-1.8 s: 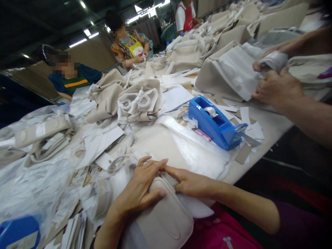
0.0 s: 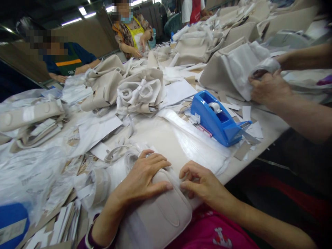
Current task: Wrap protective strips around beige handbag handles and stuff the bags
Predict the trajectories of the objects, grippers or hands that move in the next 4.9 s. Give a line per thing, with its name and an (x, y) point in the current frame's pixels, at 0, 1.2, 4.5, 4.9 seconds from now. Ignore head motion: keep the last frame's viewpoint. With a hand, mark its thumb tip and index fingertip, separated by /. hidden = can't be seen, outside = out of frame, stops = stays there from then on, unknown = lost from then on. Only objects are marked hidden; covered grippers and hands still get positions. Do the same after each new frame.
beige handbag with wrapped coiled straps: (153, 213) (131, 202) (131, 217) (108, 197)
left hand: (175, 189)/(174, 170) (147, 161)/(149, 148) unknown
right hand: (181, 184)/(181, 181) (132, 170)/(136, 142) (94, 210)/(111, 206) (83, 216)/(102, 214)

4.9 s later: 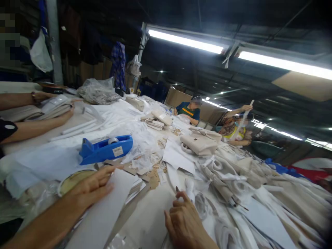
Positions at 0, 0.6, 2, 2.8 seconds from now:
beige handbag with wrapped coiled straps: (195, 232) outside outside outside
white foam strip: (106, 207) outside outside outside
left hand: (115, 181)/(117, 167) (166, 212)/(166, 195) outside outside/(164, 248)
right hand: (166, 212)/(172, 231) (184, 218)/(194, 242) (156, 226)/(164, 242) (161, 232)/(172, 248)

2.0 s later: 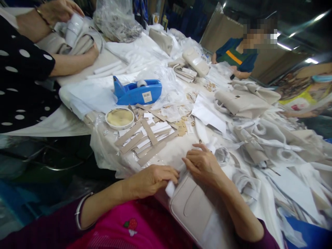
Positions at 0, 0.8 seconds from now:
beige handbag with wrapped coiled straps: (202, 207) (209, 212)
white foam strip: (171, 187) (187, 176)
left hand: (172, 182)/(182, 188) (190, 176)/(192, 173)
right hand: (185, 158)/(191, 169) (191, 163)/(200, 175)

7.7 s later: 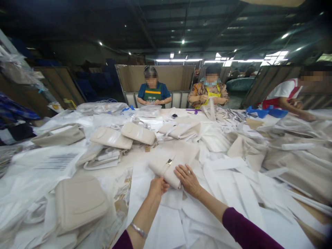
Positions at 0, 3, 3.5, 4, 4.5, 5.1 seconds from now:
beige handbag with metal clasp: (173, 162) (188, 178) stops

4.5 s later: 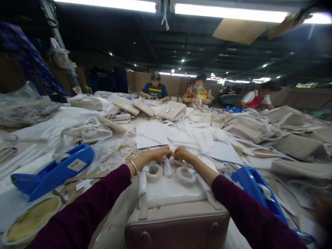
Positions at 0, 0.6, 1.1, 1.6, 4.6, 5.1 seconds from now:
left hand: (160, 159)/(168, 160) (162, 158)/(161, 155) (162, 159)/(161, 159) (131, 151)/(132, 145) (152, 189)/(154, 183) (146, 203)/(152, 200)
right hand: (175, 159)/(174, 159) (166, 158)/(161, 142) (153, 148)/(154, 148) (168, 144)/(166, 137) (192, 172)/(190, 169) (198, 175)/(195, 165)

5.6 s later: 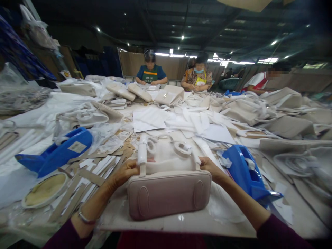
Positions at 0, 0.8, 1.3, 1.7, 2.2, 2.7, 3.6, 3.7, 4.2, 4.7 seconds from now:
beige handbag with wrapped coiled straps: (169, 183) (170, 182) (166, 184) (159, 186) (152, 194) (158, 186) (169, 178) (169, 177) (167, 178) (165, 175)
left hand: (143, 171)/(151, 166) (141, 173)/(153, 173) (135, 189)/(146, 172) (143, 191)/(147, 176) (126, 188)/(128, 187) (144, 200)/(144, 176) (147, 183)/(141, 168) (148, 182)/(142, 165) (143, 176)/(139, 167) (147, 166)/(142, 169)

